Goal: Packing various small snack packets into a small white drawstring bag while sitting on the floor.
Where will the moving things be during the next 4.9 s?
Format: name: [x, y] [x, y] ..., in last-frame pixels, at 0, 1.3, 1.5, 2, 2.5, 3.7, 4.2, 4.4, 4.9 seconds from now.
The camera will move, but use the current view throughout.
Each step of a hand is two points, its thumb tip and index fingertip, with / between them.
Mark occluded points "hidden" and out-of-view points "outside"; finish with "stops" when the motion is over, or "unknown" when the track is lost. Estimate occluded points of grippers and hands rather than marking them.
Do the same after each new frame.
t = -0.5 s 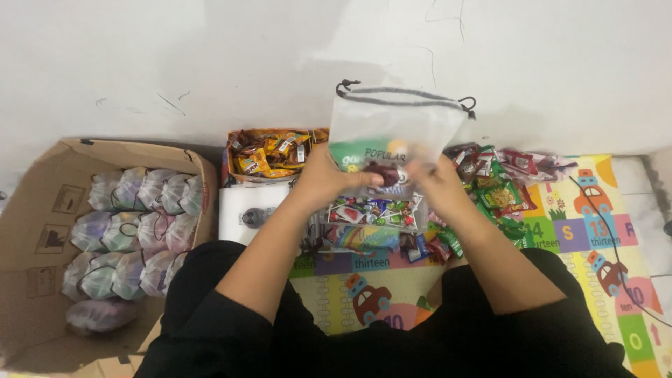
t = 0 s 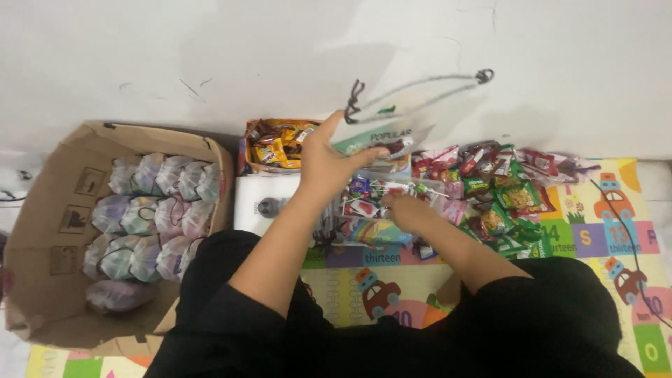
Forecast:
translucent white drawstring bag with bear print: [386, 131] [403, 139] [395, 139] [412, 156] [418, 177] [388, 187] [384, 192] stops
wrapped lollipop with white stick: hidden hidden hidden [493, 117] [496, 176] hidden hidden hidden hidden
left hand: [382, 155]/[360, 122] [389, 156]/[378, 125] [377, 159]/[361, 126] [403, 179]/[394, 132] [412, 202]/[402, 157] [372, 163]/[366, 158] [351, 163]/[350, 163] [334, 163]/[334, 164] [325, 169]/[325, 169]
right hand: [388, 211]/[384, 206] [406, 187]/[403, 188] [440, 154]/[436, 150] [557, 114]/[577, 123] [461, 167]/[457, 155] [422, 184]/[421, 178] [435, 190]/[431, 187] [443, 190]/[439, 187] [472, 187]/[469, 189]

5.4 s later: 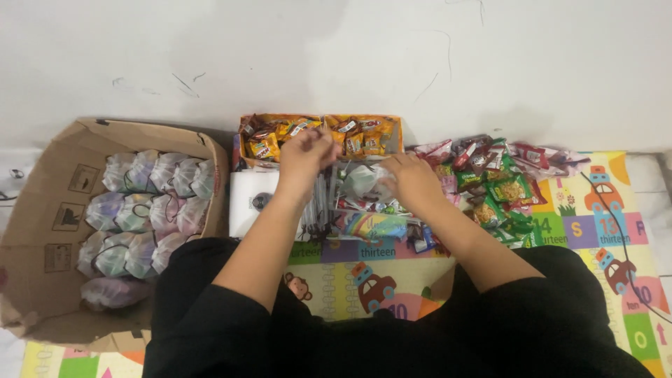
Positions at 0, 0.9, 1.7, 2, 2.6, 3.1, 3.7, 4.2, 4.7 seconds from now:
translucent white drawstring bag with bear print: [368, 182] [415, 179] [384, 182] [382, 188] [389, 184] [388, 186] [385, 188] [375, 187] [366, 141]
left hand: [331, 141]/[323, 134] [416, 212]/[405, 167] [352, 148]/[367, 177] [370, 204]/[362, 174] [362, 185]/[370, 171] [363, 185]/[363, 183] [351, 175]/[358, 175] [366, 168]/[365, 166] [363, 141]/[362, 135]
right hand: [385, 182]/[381, 164] [431, 135]/[432, 135] [413, 175]/[411, 168] [405, 179]/[404, 176] [418, 188]/[416, 175] [413, 194]/[416, 191] [413, 185]/[414, 174] [389, 181]/[393, 177] [378, 182]/[376, 183]

